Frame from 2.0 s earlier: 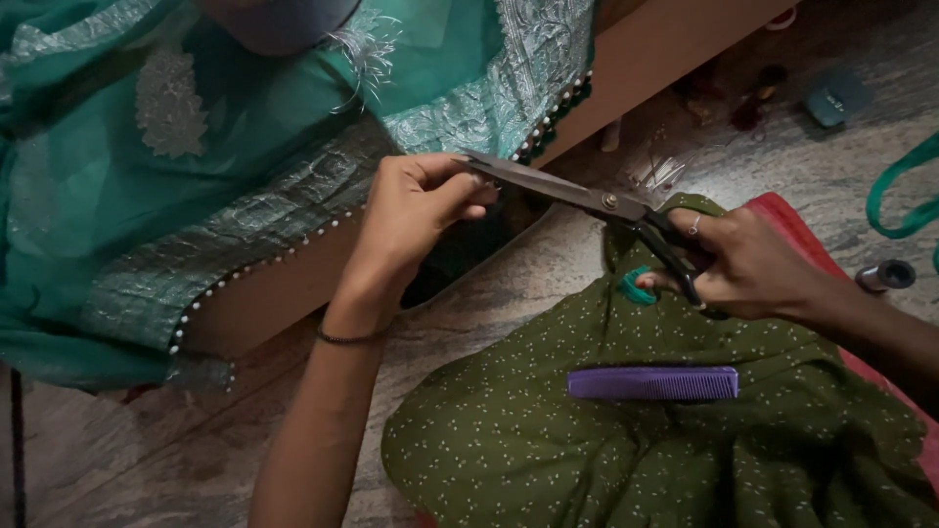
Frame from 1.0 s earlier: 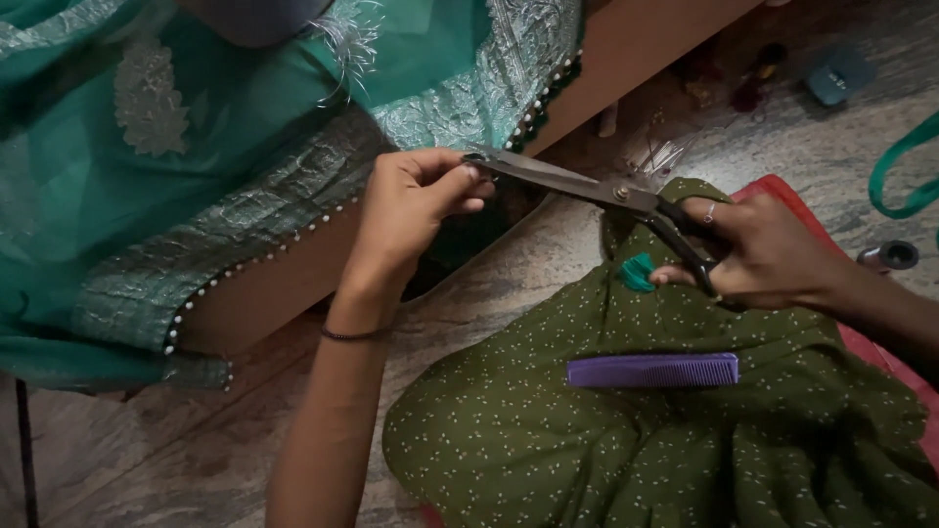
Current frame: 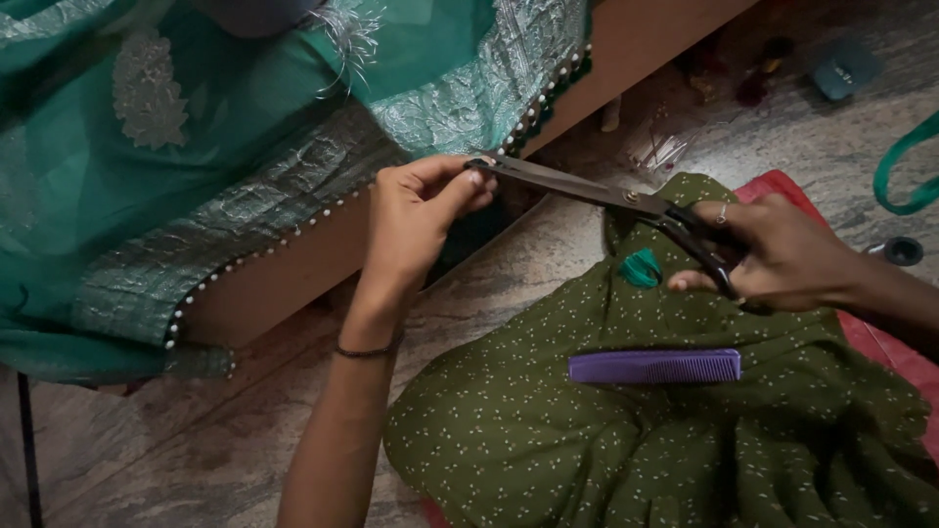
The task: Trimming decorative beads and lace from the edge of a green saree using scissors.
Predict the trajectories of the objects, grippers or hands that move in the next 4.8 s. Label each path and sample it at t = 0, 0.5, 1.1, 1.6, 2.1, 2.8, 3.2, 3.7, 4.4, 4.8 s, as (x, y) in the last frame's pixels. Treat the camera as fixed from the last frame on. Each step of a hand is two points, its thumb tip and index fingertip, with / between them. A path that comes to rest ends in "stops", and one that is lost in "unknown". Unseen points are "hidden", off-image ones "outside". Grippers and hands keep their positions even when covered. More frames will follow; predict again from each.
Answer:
large black-handled scissors: (631, 201) (624, 199) (634, 194) (625, 191) (626, 189) (616, 180) (613, 175) (621, 178) (612, 175) (621, 174)
green saree with silver border and beaded tassels: (242, 144) (249, 143) (247, 146) (256, 143) (253, 144) (254, 145) (252, 145) (255, 147) stops
left hand: (475, 174)/(489, 161) (473, 172)/(486, 170) (469, 171)/(481, 166) (470, 178)/(485, 172) (468, 177)/(478, 178) (464, 184)/(480, 175) (462, 182)/(475, 182) (460, 183)/(475, 178) (457, 185)/(470, 180) (449, 182)/(464, 180)
right hand: (674, 287)/(689, 252) (665, 283)/(681, 255) (675, 282)/(683, 236) (678, 277)/(698, 246) (683, 267)/(700, 239) (681, 261)/(687, 220) (682, 250)/(704, 222) (697, 260)/(694, 219) (689, 248)/(697, 216) (706, 248)/(709, 222)

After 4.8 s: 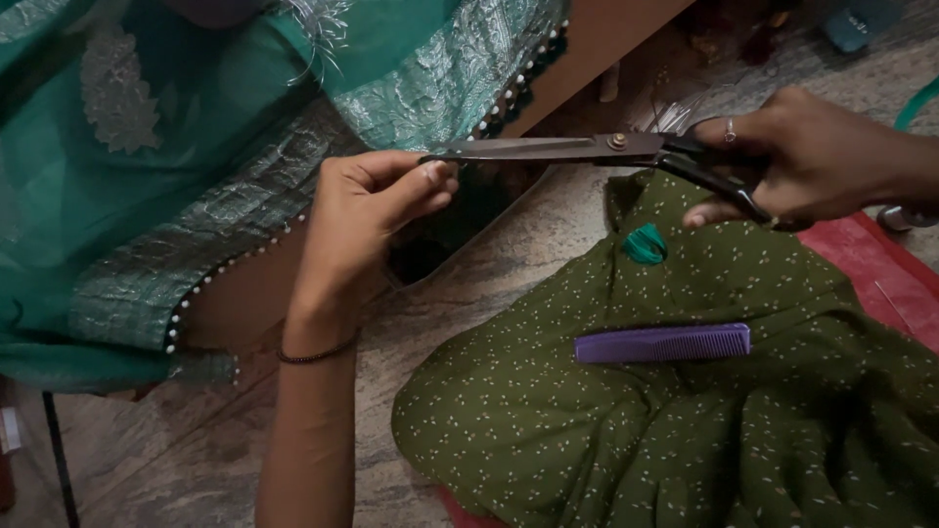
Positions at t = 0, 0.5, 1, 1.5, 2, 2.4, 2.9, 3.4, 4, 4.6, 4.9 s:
large black-handled scissors: (618, 145) (604, 142) (611, 138) (603, 144) (622, 161) (597, 173) (596, 175) (612, 158) (592, 171) (601, 162) (594, 167)
right hand: (709, 220)/(712, 192) (695, 215)/(693, 172) (702, 204)/(696, 159) (694, 218)/(690, 172) (690, 254)/(688, 222) (661, 266)/(648, 223) (656, 258)/(663, 227) (666, 245)/(664, 214) (659, 256)/(663, 219) (659, 251)/(654, 208) (658, 262)/(662, 217)

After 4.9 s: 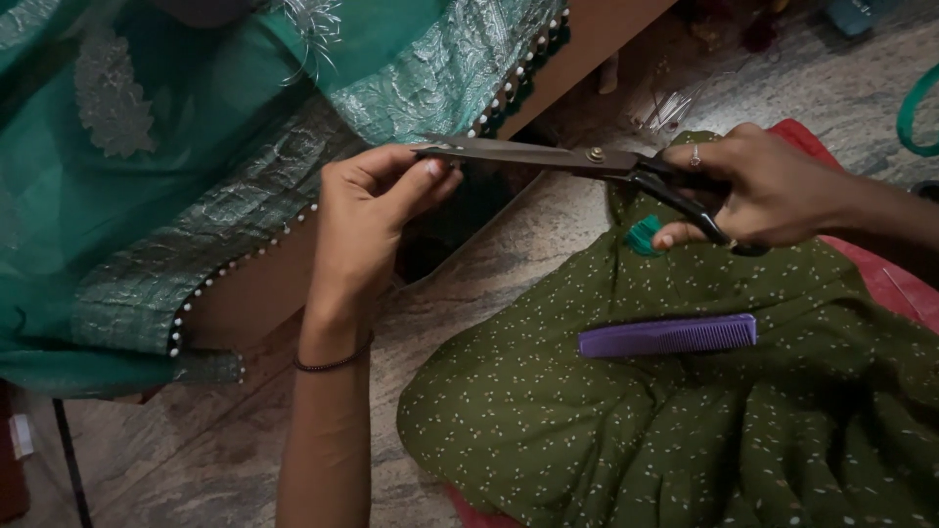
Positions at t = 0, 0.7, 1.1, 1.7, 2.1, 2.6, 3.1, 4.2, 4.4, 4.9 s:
large black-handled scissors: (596, 158) (592, 163) (602, 162) (603, 162) (609, 157) (600, 161) (604, 159) (611, 159) (634, 177) (671, 414)
green saree with silver border and beaded tassels: (222, 147) (225, 143) (225, 144) (226, 144) (226, 145) (232, 146) (241, 149) (253, 145) (235, 144) (211, 145)
left hand: (433, 162)/(449, 157) (433, 164)/(444, 165) (431, 167)/(444, 163) (437, 166)/(446, 163) (432, 165)/(444, 160) (433, 176)/(446, 174) (431, 176)/(446, 172) (442, 174)/(453, 170) (455, 200)/(459, 178) (412, 159)/(403, 125)
right hand: (663, 254)/(667, 208) (659, 240)/(656, 205) (666, 252)/(680, 207) (671, 241)/(685, 215) (678, 248)/(688, 207) (674, 241)/(704, 209) (688, 247)/(699, 201) (685, 238)/(705, 205) (691, 249)/(696, 215) (770, 403)/(720, 387)

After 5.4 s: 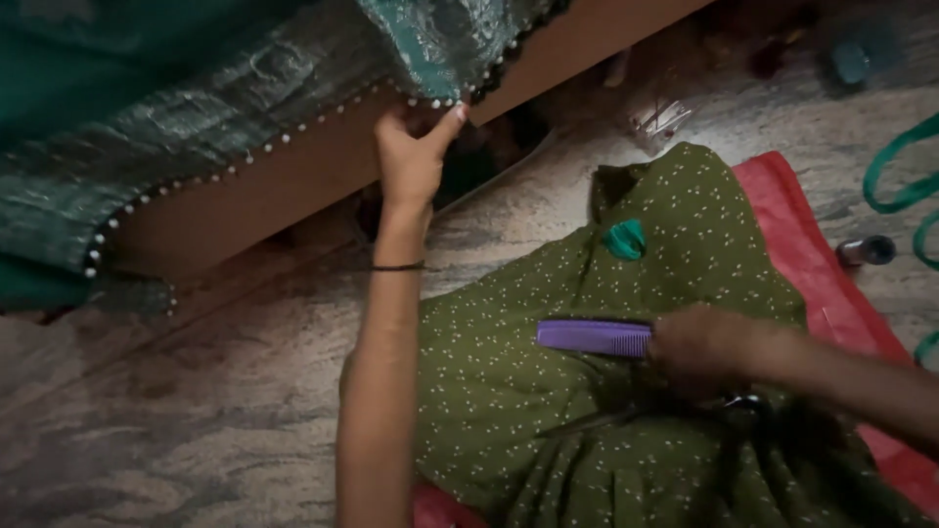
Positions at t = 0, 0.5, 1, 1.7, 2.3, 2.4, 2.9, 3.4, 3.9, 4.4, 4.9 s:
green saree with silver border and beaded tassels: (191, 70) (206, 99) (236, 45) (265, 73) (242, 76) (242, 74) (245, 69) (242, 62) (245, 66) (249, 68) (239, 72)
left hand: (461, 107)/(451, 95) (448, 108)/(438, 111) (462, 79)/(455, 69) (462, 83)/(458, 80) (462, 107)/(465, 99) (466, 103)/(467, 101) (467, 96)/(467, 89) (474, 95)/(473, 91) (466, 98)/(469, 91) (466, 102)/(463, 96) (457, 103)/(456, 101)
right hand: (675, 364)/(684, 361) (613, 5)/outside outside outside outside outside outside outside outside outside (659, 302)/(641, 317)

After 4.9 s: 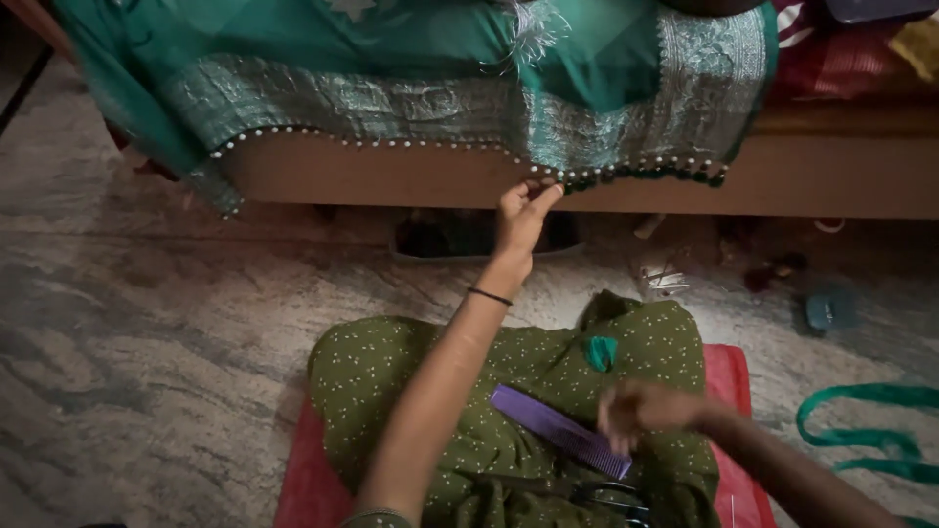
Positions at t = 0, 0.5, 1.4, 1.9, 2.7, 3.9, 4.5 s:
large black-handled scissors: (555, 487) (555, 487) (558, 500) (568, 495) (629, 366) (661, 275) (672, 257)
green saree with silver border and beaded tassels: (418, 73) (408, 79) (406, 76) (417, 77) (416, 72) (449, 64) (457, 58)
left hand: (557, 188)/(556, 185) (552, 182)/(551, 178) (569, 179)/(553, 178) (561, 191)/(546, 173) (557, 189)/(555, 183) (564, 202)/(570, 177) (568, 204)/(571, 191)
right hand: (627, 426)/(607, 431) (618, 509)/(600, 504) outside/(609, 518) outside/(587, 523) (659, 410)/(655, 407) (752, 315)/(731, 279) (737, 304)/(735, 271)

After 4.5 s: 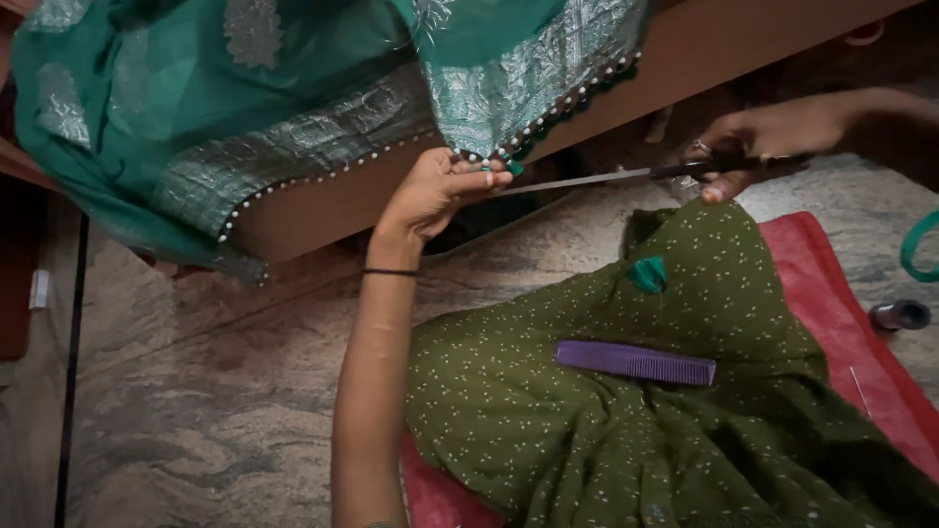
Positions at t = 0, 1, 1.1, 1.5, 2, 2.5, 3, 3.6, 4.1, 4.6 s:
large black-handled scissors: (646, 173) (644, 167) (646, 165) (643, 164) (651, 190) (665, 227) (665, 187) (653, 180) (640, 164) (631, 158)
left hand: (489, 176)/(492, 162) (496, 177)/(497, 165) (495, 178)/(495, 165) (497, 176)/(504, 167) (500, 160)/(505, 153) (504, 138)/(490, 139) (497, 163)/(455, 147) (493, 167)/(450, 144) (489, 171)/(443, 147) (493, 170)/(476, 159)
right hand: (719, 196)/(716, 159) (720, 193)/(716, 139) (729, 184)/(718, 139) (698, 200)/(722, 183) (718, 210)/(724, 191) (733, 255)/(732, 234) (736, 217)/(756, 202) (739, 205)/(740, 159) (721, 195)/(725, 183) (711, 189)/(725, 169)

